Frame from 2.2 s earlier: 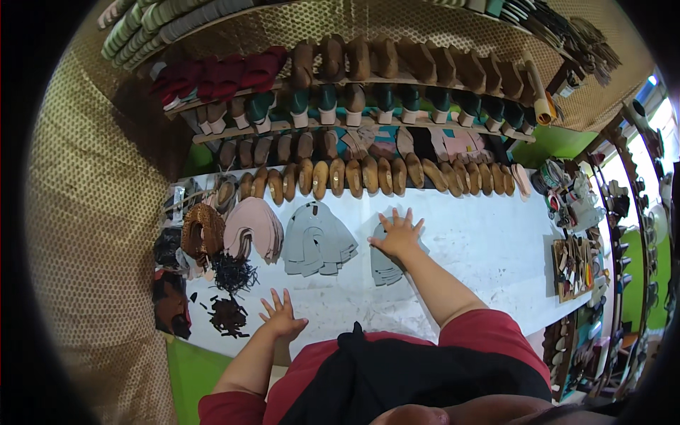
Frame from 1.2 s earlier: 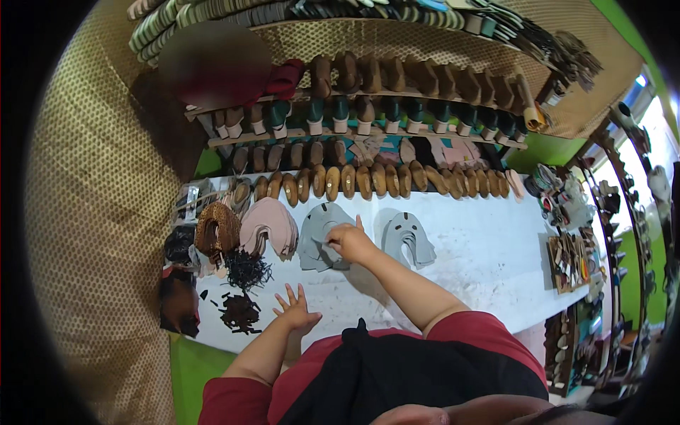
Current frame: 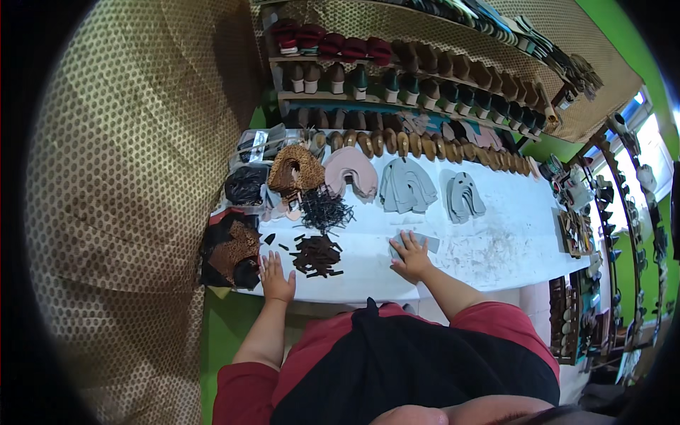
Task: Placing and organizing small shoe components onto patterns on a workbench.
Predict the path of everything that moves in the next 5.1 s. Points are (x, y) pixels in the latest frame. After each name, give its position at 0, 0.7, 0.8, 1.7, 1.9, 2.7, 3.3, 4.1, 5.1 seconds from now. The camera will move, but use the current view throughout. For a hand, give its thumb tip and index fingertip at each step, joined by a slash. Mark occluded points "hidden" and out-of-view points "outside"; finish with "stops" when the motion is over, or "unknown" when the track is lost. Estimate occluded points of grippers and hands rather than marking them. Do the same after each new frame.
small dark brown strip: hidden hidden (343, 233) (407, 242) (407, 240) (408, 241) stops
left hand: (293, 273)/(275, 253) (294, 275)/(281, 255) (294, 276)/(281, 256) (315, 269)/(308, 250) (360, 269)/(357, 248) (396, 252)/(384, 247) (394, 248)/(388, 246) stops
right hand: (391, 262)/(391, 240) (341, 248)/(343, 242) (347, 245)/(348, 241) (407, 241)/(411, 239) (406, 243)/(410, 238) (411, 261)/(403, 244) (411, 261)/(402, 245) (412, 260)/(404, 247) (414, 257)/(408, 240)

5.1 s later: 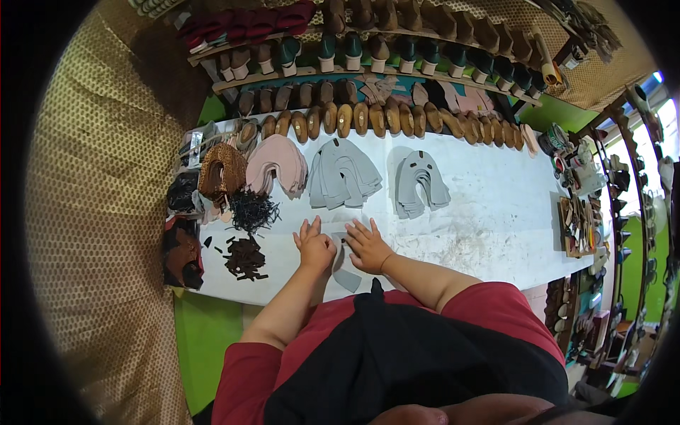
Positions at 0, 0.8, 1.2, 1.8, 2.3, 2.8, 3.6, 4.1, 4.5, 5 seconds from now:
small dark brown strip: hidden hidden hidden hidden hidden hidden hidden hidden (274, 270) (337, 259)
right hand: (353, 256)/(347, 237) (352, 258)/(345, 245) (352, 257)/(340, 240) (351, 256)/(346, 240) (352, 256)/(354, 244) (353, 255)/(353, 242) (359, 248)/(356, 238) (296, 271)/(295, 262) (282, 273)/(282, 269) (341, 254)/(335, 241)

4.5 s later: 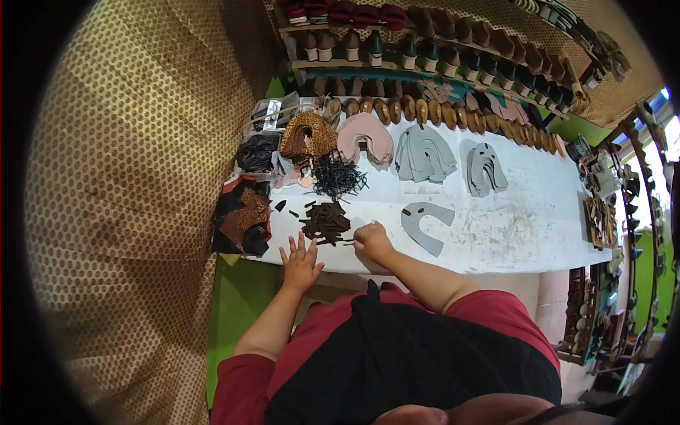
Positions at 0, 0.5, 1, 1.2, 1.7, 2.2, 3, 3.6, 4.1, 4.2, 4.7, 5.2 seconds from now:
small dark brown strip: (350, 240) (414, 233) (415, 226) (417, 228) (418, 227) (418, 227) (421, 228) (425, 228) stops
left hand: (324, 264)/(315, 240) (348, 254)/(344, 229) (370, 259)/(370, 236) (372, 259)/(372, 236) (394, 234)/(391, 214) (406, 224)/(403, 221) stops
right hand: (358, 244)/(358, 240) (417, 227)/(413, 215) (413, 223)/(409, 217) (416, 231)/(413, 227) unknown

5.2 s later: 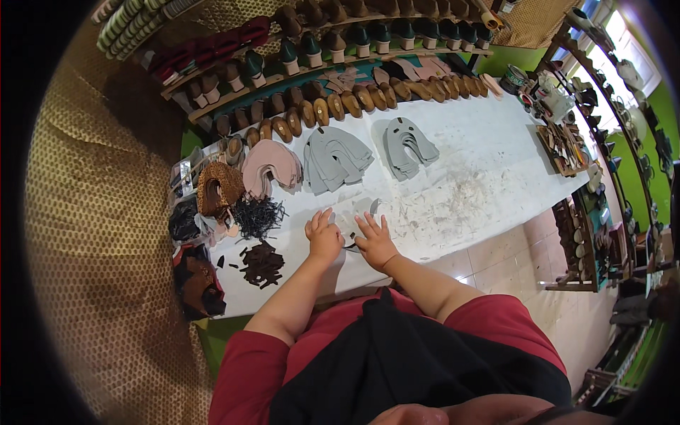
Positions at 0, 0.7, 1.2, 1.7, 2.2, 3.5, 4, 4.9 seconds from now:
left hand: (337, 235)/(337, 234) (334, 233)/(333, 232) (331, 230)/(330, 229) (337, 226)/(332, 222) (349, 233)/(345, 209) (280, 301)/(249, 276) unknown
right hand: (361, 246)/(356, 240) (357, 249)/(357, 240) (354, 250)/(346, 227) unknown

